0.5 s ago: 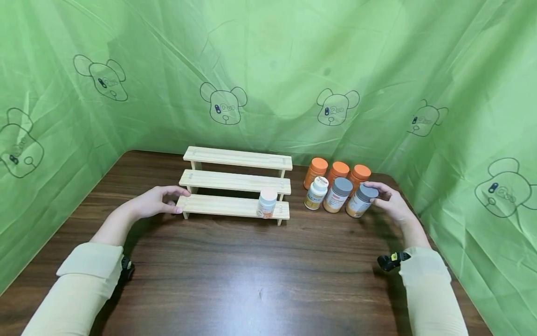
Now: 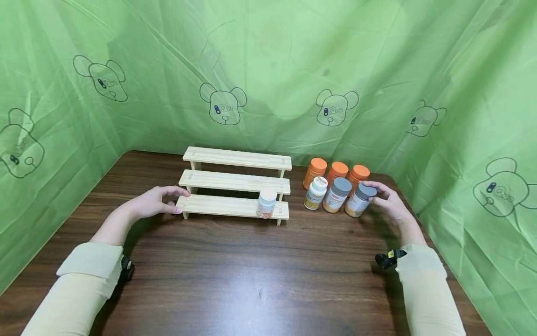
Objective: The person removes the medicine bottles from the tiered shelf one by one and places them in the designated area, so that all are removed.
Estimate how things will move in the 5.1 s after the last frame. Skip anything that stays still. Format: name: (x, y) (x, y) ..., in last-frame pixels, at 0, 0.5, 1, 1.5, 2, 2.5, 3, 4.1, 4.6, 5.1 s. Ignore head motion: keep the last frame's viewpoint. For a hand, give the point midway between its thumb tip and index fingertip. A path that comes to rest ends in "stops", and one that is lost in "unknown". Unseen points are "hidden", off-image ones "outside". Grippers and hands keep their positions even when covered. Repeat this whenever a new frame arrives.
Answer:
small white medicine bottle with pale pink cap: (266, 203) (266, 203) (266, 203) (266, 203) (266, 203) (266, 203) (266, 203) (266, 202) (269, 202) (281, 202)
right hand: (367, 191) (370, 188) (372, 180) (362, 173) (340, 171) (314, 174) (288, 182) (266, 197) (270, 196) (282, 195)

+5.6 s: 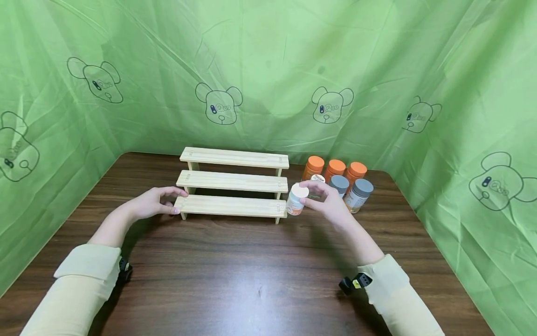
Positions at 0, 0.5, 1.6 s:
small white medicine bottle with pale pink cap: (296, 200) (310, 205) (314, 216)
right hand: (299, 193) (313, 198) (317, 211)

